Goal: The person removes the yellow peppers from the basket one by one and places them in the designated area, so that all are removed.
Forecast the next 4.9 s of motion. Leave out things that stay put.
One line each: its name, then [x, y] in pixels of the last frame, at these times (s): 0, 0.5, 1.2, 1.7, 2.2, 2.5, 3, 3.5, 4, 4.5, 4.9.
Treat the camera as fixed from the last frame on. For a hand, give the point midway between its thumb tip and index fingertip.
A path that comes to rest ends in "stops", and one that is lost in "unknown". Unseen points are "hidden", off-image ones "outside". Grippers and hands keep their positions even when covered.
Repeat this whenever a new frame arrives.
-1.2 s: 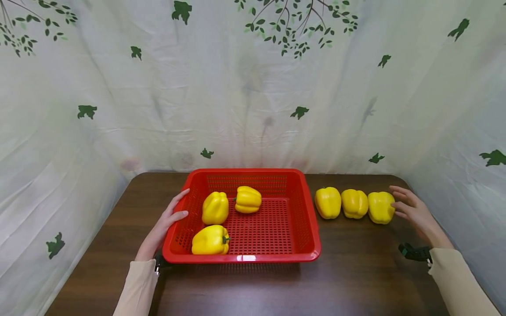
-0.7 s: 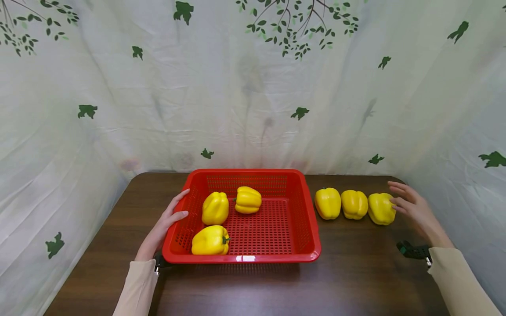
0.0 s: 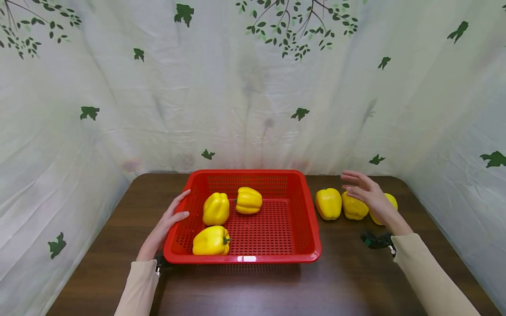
right hand: [336, 179] [309, 176] [274, 176] [256, 182] [247, 185] [245, 187] [244, 193] [243, 196] [239, 198] stops

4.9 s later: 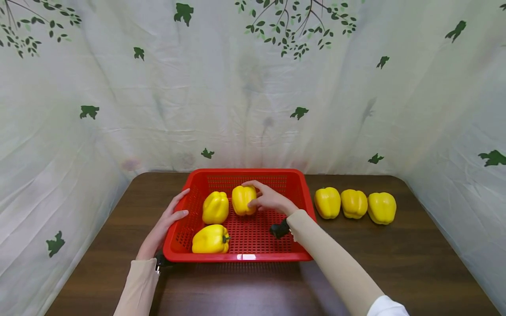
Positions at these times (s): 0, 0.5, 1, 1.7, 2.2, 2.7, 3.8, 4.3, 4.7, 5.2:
yellow bell pepper: [244, 200] [250, 197] [263, 191] [287, 187] [305, 186] [319, 190] [336, 212] [338, 227] [340, 232] [341, 231]
right hand: [238, 195] [243, 192] [258, 186] [283, 181] [302, 181] [316, 185] [332, 206] [336, 221] stops

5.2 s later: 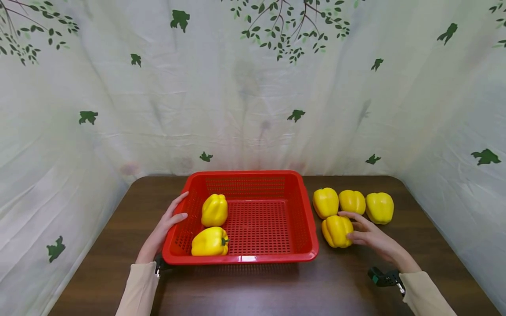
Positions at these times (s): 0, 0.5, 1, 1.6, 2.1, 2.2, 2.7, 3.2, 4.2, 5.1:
yellow bell pepper: [210, 242] [210, 242] [210, 242] [210, 242] [210, 242] [210, 242] [210, 242] [210, 242] [208, 243] [237, 234]
right hand: [335, 223] [339, 215] [334, 205] [306, 197] [278, 195] [272, 195] [246, 204] [228, 213] [208, 238] [226, 226]

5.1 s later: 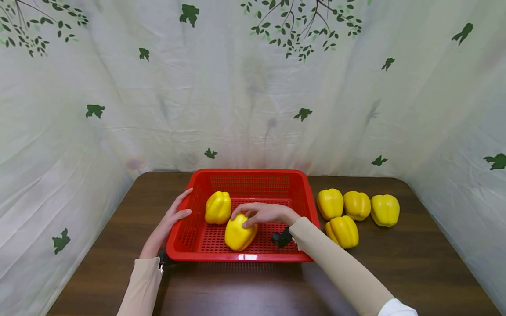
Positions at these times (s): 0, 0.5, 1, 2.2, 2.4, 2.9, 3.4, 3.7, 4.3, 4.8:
yellow bell pepper: [240, 233] [240, 232] [242, 227] [269, 208] [274, 207] [289, 203] [305, 200] [316, 202] [338, 206] [360, 216]
right hand: [230, 224] [229, 217] [232, 215] [263, 195] [269, 193] [284, 190] [301, 186] [312, 186] [335, 192] [356, 201]

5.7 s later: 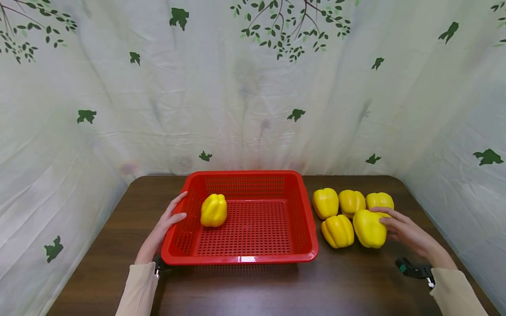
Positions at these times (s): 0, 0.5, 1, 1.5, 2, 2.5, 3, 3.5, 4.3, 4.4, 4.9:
right hand: [366, 213] [363, 218] [365, 219] [370, 211] [357, 202] [327, 193] [293, 185] [263, 188] [224, 194] [221, 194] [204, 195]

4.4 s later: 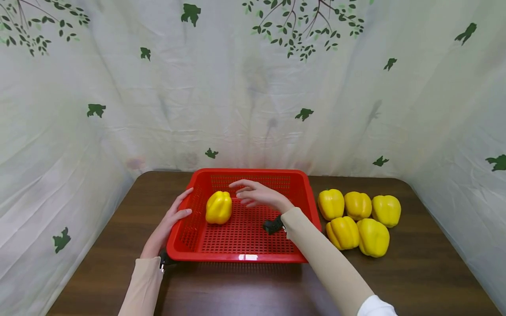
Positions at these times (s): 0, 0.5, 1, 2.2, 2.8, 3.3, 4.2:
yellow bell pepper: [219, 208] [219, 208] [219, 209] [229, 218] [236, 209] [252, 198] [296, 191]
right hand: [227, 191] [210, 192] [208, 197] [217, 210] [228, 200] [247, 189] [292, 181]

